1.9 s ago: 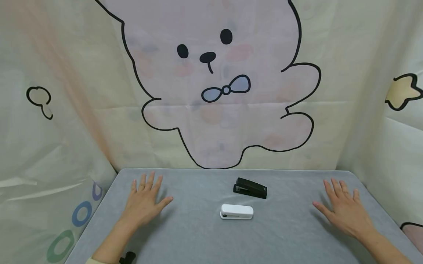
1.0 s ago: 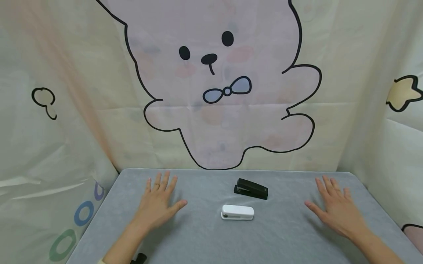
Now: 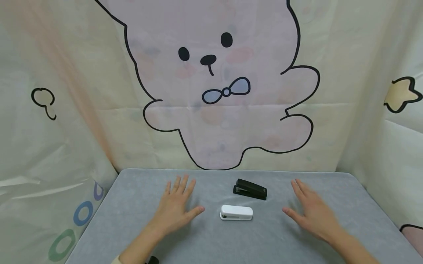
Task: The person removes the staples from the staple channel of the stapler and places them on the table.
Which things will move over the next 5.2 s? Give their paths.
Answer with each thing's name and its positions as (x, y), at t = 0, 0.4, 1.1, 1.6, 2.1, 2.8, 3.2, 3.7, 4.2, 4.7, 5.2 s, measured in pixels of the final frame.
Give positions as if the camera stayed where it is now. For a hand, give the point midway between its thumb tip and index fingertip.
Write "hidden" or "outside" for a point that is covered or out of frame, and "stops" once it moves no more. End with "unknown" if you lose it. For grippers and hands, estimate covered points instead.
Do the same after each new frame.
white stapler: (237, 213) (237, 213) (237, 213) (237, 213) (237, 212) (238, 218) (239, 225) stops
left hand: (201, 194) (209, 198) (220, 206) (225, 212) (229, 216) (230, 223) (231, 230) (231, 232) (225, 231) (227, 234) (228, 234)
right hand: (291, 196) (279, 197) (260, 208) (253, 214) (251, 217) (253, 224) (255, 231) (255, 232) (247, 228) (241, 226) (237, 228)

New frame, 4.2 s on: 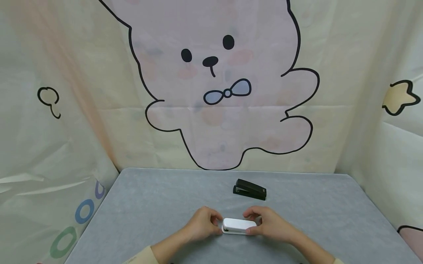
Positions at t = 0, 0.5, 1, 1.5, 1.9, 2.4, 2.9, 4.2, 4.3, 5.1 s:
right hand: (247, 227) (240, 225) (237, 227) (236, 229) (236, 229) (238, 227) (242, 223) (257, 223) (258, 223) (264, 224)

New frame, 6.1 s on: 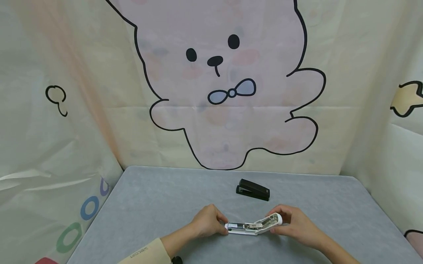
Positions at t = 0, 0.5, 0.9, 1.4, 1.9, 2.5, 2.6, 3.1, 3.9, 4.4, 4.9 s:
white stapler: (249, 228) (249, 227) (249, 228) (249, 228) (249, 228) (249, 228) (248, 229) (235, 228) stops
right hand: (273, 225) (270, 225) (269, 225) (275, 217) (286, 202) (265, 211) (261, 214) (243, 225) (240, 235) (240, 233) (242, 230)

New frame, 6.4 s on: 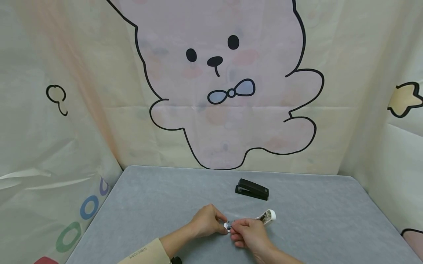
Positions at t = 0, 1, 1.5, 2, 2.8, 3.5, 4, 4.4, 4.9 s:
white stapler: (229, 227) (235, 228) (247, 227) stops
silver strip of staples: (231, 224) (239, 212) (260, 197) (285, 199) (299, 213) (303, 216) stops
right hand: (235, 227) (245, 215) (267, 200) (291, 201) (306, 213) (311, 220) (316, 217) (313, 203) (299, 208)

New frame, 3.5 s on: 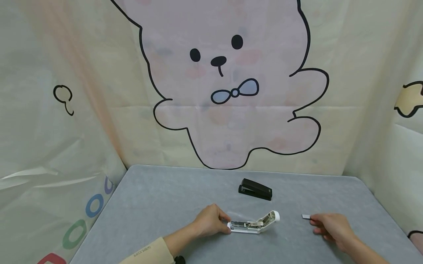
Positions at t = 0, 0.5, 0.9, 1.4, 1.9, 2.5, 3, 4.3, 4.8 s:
white stapler: (252, 227) (252, 226) (252, 227) (252, 227) (252, 227) (252, 226) (251, 226) (226, 207) (212, 201)
left hand: (233, 232) (233, 232) (234, 232) (234, 232) (234, 231) (234, 231) (234, 231) (214, 213) (200, 207)
right hand: (315, 220) (320, 217) (317, 204) (303, 208) (287, 217) (277, 217) (274, 217) (247, 200) (229, 196)

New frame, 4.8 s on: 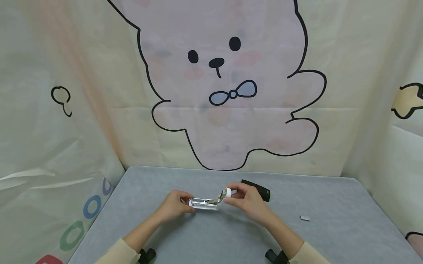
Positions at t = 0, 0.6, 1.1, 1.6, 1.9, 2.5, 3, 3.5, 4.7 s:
white stapler: (210, 202) (196, 200) (193, 201) stops
left hand: (198, 208) (184, 205) (180, 206) (180, 206) (179, 206) (179, 206) (180, 205) (180, 205) (179, 193)
right hand: (227, 197) (211, 194) (205, 194) (205, 192) (208, 191) (211, 193) (208, 192) (207, 191) (221, 188)

